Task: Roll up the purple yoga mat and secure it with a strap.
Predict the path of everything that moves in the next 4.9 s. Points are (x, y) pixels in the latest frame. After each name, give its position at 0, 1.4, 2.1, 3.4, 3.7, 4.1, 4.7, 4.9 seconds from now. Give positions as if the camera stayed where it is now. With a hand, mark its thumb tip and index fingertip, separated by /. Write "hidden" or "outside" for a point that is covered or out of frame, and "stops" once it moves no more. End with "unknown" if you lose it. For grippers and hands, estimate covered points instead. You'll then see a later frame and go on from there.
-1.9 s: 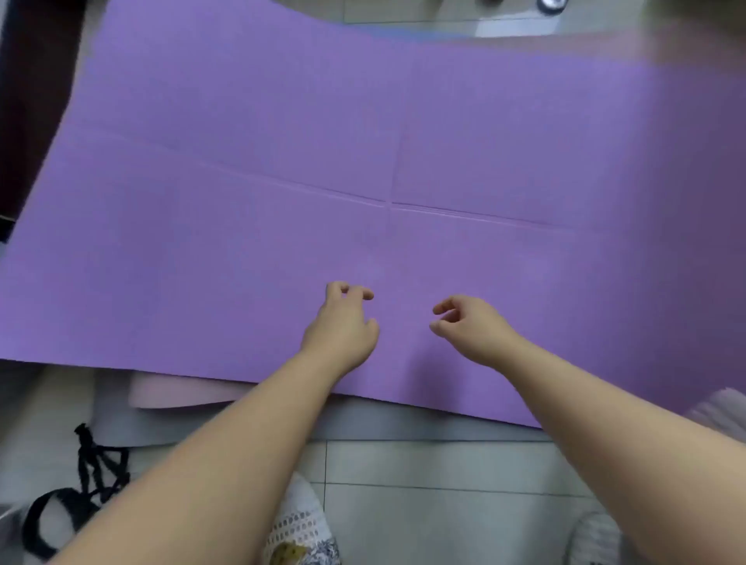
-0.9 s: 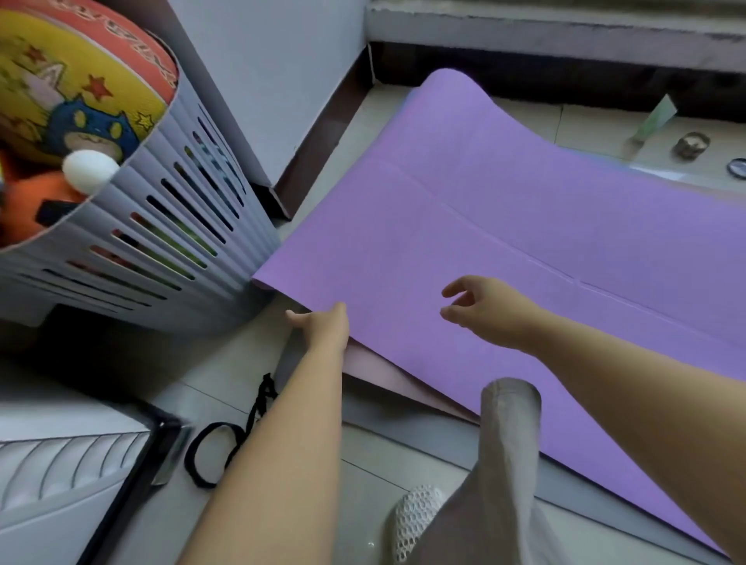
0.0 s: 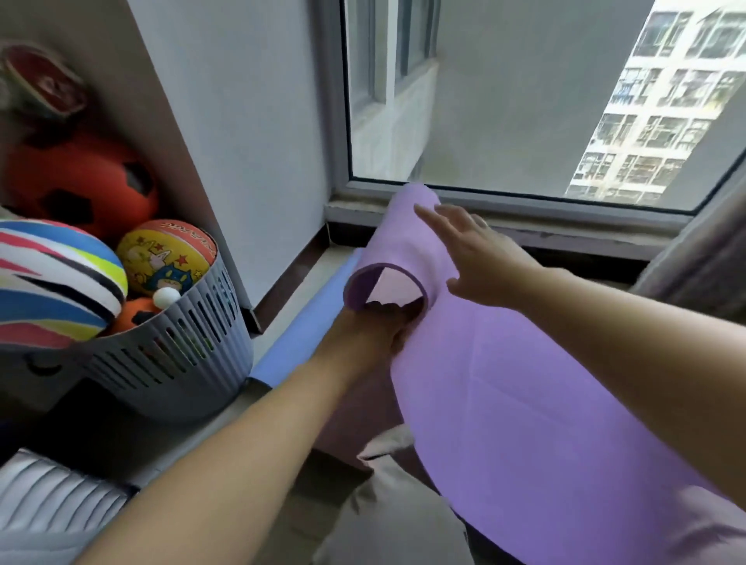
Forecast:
purple yoga mat: (495, 367) (578, 436) (626, 416) (665, 535) (676, 542) (672, 525) (667, 532) (657, 528)
left hand: (403, 320)/(413, 309) outside/(566, 489) (501, 316)/(532, 303) outside outside outside outside outside
right hand: (448, 279)/(417, 199) outside outside outside outside outside outside outside

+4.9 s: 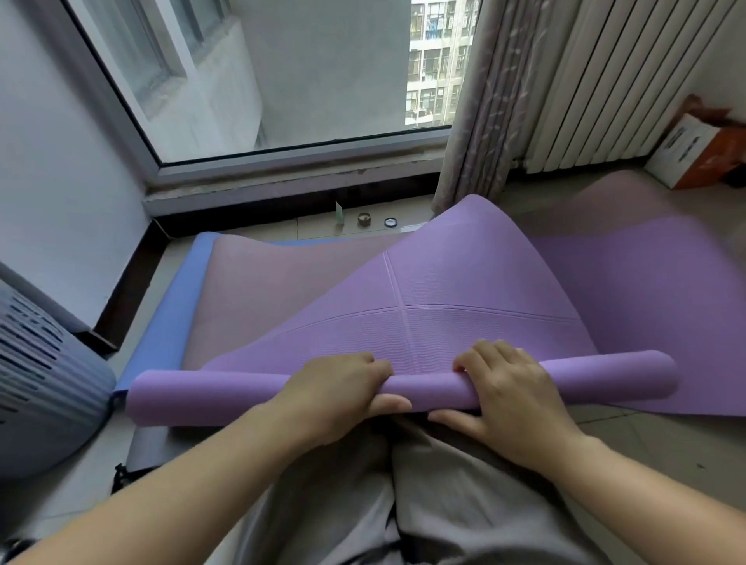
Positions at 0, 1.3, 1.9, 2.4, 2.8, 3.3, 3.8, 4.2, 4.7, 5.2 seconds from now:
purple yoga mat: (437, 344) (424, 322) (442, 370) (442, 370) (431, 371) (434, 357) (433, 348) (419, 319) (403, 372) (399, 372)
left hand: (409, 393)/(382, 378) (354, 389)/(382, 330) (366, 451)/(405, 405) (397, 459)/(409, 401) (417, 434)/(408, 381) (410, 414)/(398, 358) (399, 400)/(404, 335) (348, 358)/(379, 302) (357, 414)/(378, 362) (347, 420)/(364, 350)
right hand: (428, 411)/(460, 372) (419, 375)/(426, 332) (437, 474)/(441, 408) (430, 471)/(456, 410) (427, 445)/(437, 382) (425, 401)/(436, 362) (424, 396)/(431, 337) (434, 354)/(433, 308) (428, 431)/(414, 373) (425, 411)/(409, 368)

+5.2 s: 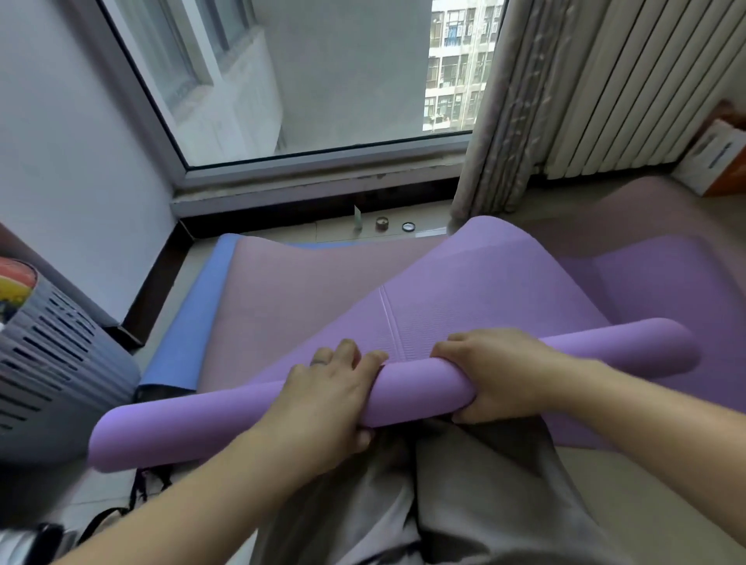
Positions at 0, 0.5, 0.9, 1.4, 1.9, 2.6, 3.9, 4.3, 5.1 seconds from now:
purple yoga mat: (422, 373) (411, 351) (402, 346) (409, 323) (435, 332) (439, 377) (418, 321) (406, 211) (420, 372)
left hand: (370, 419)/(388, 350) (365, 408)/(379, 350) (364, 391)/(378, 331) (368, 347)/(380, 289) (390, 361)/(410, 290) (408, 413)/(432, 338) (372, 371)/(389, 301) (338, 183)/(371, 131) (383, 426)/(395, 355)
right hand: (448, 413)/(432, 369) (433, 396)/(423, 348) (428, 378)/(410, 318) (430, 352)/(419, 311) (467, 374)/(453, 318) (445, 426)/(423, 352) (433, 347)/(422, 299) (431, 224)/(430, 162) (441, 428)/(420, 341)

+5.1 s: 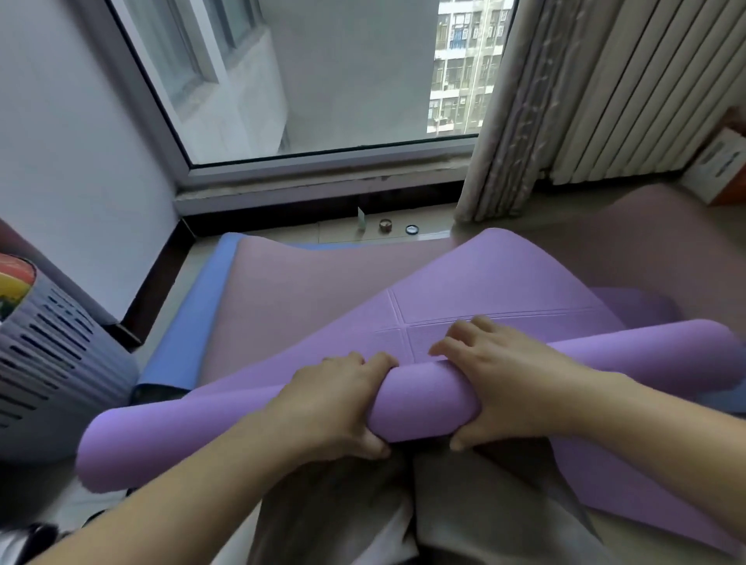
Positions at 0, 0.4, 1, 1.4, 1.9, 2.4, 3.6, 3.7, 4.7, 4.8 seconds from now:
purple yoga mat: (425, 384) (428, 361) (413, 347) (420, 306) (437, 408) (438, 383) (429, 389) (425, 408) (408, 363) (410, 352)
left hand: (387, 440)/(400, 366) (388, 400)/(409, 323) (376, 383)/(395, 306) (384, 343)/(408, 271) (400, 473)/(423, 392) (383, 446)/(404, 355) (373, 438)/(399, 350) (379, 457)/(406, 368) (383, 402)/(400, 315) (382, 387)/(396, 300)
right hand: (447, 443)/(426, 352) (440, 412)/(430, 342) (427, 381)/(412, 316) (449, 336)/(423, 276) (491, 508)/(463, 379) (453, 443)/(430, 352) (447, 445)/(424, 363) (442, 468)/(416, 383) (429, 405)/(405, 326) (435, 388)/(412, 318)

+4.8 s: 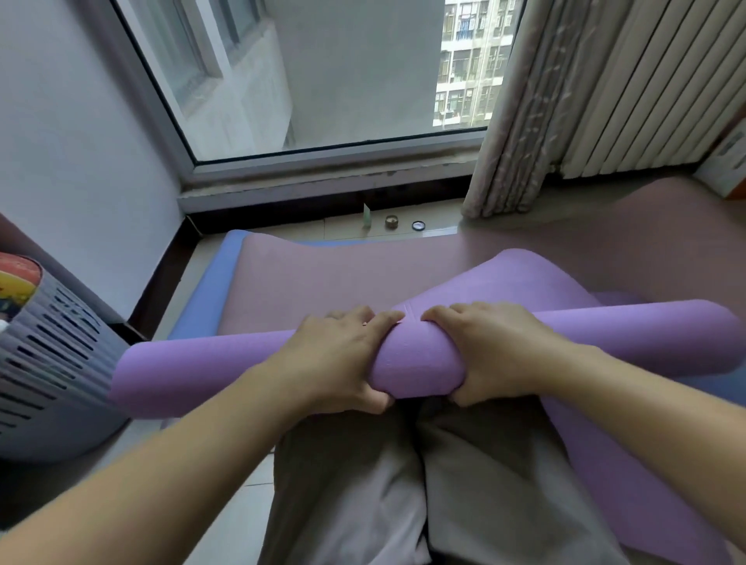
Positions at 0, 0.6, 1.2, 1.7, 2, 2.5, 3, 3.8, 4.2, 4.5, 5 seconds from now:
purple yoga mat: (420, 355) (450, 408) (446, 383) (445, 365) (433, 335) (408, 310) (398, 412) (395, 366) (418, 307) (438, 411) (427, 384)
left hand: (392, 391)/(406, 301) (407, 457)/(432, 353) (419, 426)/(441, 328) (418, 400)/(439, 306) (369, 383)/(389, 299) (342, 333)/(362, 255) (349, 464)/(360, 359) (362, 409)/(372, 316) (387, 347)/(399, 231) (402, 458)/(427, 354) (400, 413)/(414, 312)
right hand: (446, 393)/(422, 319) (493, 480)/(440, 379) (454, 438)/(429, 353) (454, 416)/(445, 333) (441, 370)/(433, 307) (424, 361)/(412, 263) (424, 486)/(389, 337) (427, 422)/(387, 321) (459, 350)/(412, 250) (471, 485)/(427, 363) (448, 439)/(412, 336)

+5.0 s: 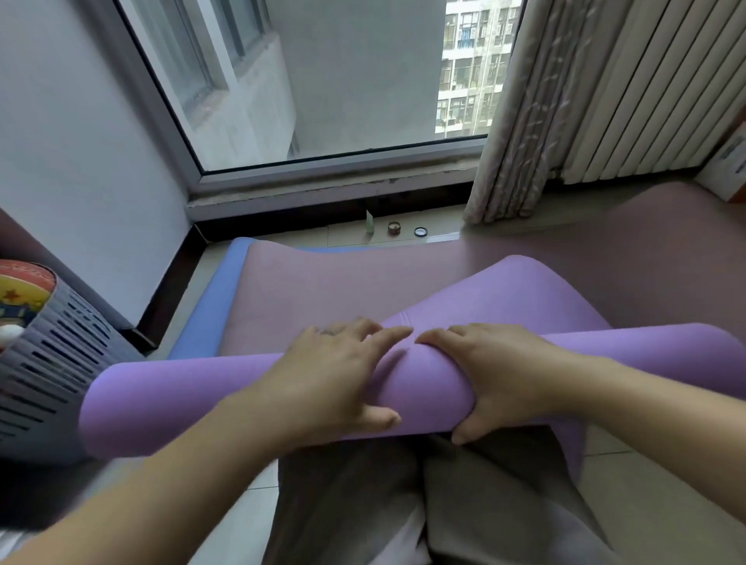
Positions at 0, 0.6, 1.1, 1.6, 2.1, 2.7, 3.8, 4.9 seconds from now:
purple yoga mat: (425, 384) (410, 342) (447, 443) (440, 404) (431, 376) (404, 164) (429, 363) (431, 353)
left hand: (400, 413)/(413, 316) (391, 377)/(404, 282) (421, 492)/(450, 397) (417, 441)/(425, 338) (408, 422)/(419, 318) (349, 181)/(360, 74) (387, 408)/(411, 313) (402, 401)/(418, 304)
right hand: (446, 437)/(411, 339) (436, 386)/(414, 303) (464, 524)/(431, 402) (444, 466)/(413, 361) (457, 428)/(434, 335) (411, 157)/(402, 65) (449, 424)/(416, 324) (453, 402)/(427, 326)

